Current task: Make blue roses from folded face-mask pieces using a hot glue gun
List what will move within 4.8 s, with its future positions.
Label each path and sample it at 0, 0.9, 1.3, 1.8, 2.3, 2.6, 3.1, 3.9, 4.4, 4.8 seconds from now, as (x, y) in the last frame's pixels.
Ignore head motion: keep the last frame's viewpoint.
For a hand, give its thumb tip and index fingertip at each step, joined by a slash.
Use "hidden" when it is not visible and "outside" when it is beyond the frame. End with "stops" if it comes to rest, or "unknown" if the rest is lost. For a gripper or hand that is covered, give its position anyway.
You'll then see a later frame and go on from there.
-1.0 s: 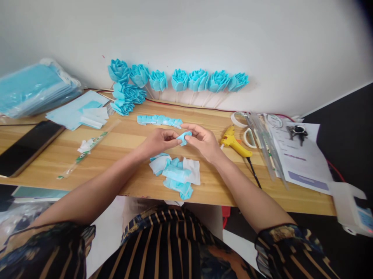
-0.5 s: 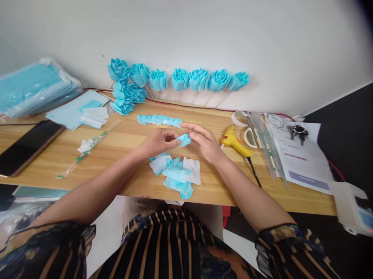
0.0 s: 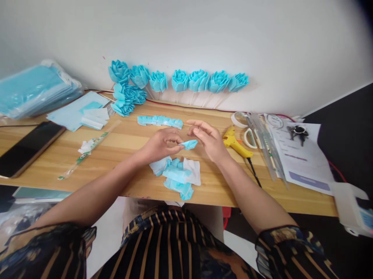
small folded blue mask petal: (189, 144) (185, 133) (183, 129) (188, 126) (186, 135) (186, 135) (186, 135) (186, 136) (188, 133) (185, 127)
left hand: (185, 146)/(183, 148) (181, 134)/(180, 139) (180, 133)/(176, 138) (178, 129)/(172, 136) (165, 120)/(155, 130) (171, 130)/(174, 131) (171, 131)/(173, 130) (169, 130)/(175, 129) stops
right hand: (192, 130)/(186, 124) (188, 131)/(185, 126) (196, 124)/(185, 123) (191, 132)/(192, 136) (218, 132)/(216, 121) (236, 149)/(235, 135) (236, 150)/(234, 138) (190, 132)/(188, 133) (194, 130)/(194, 132) (191, 124)/(187, 125)

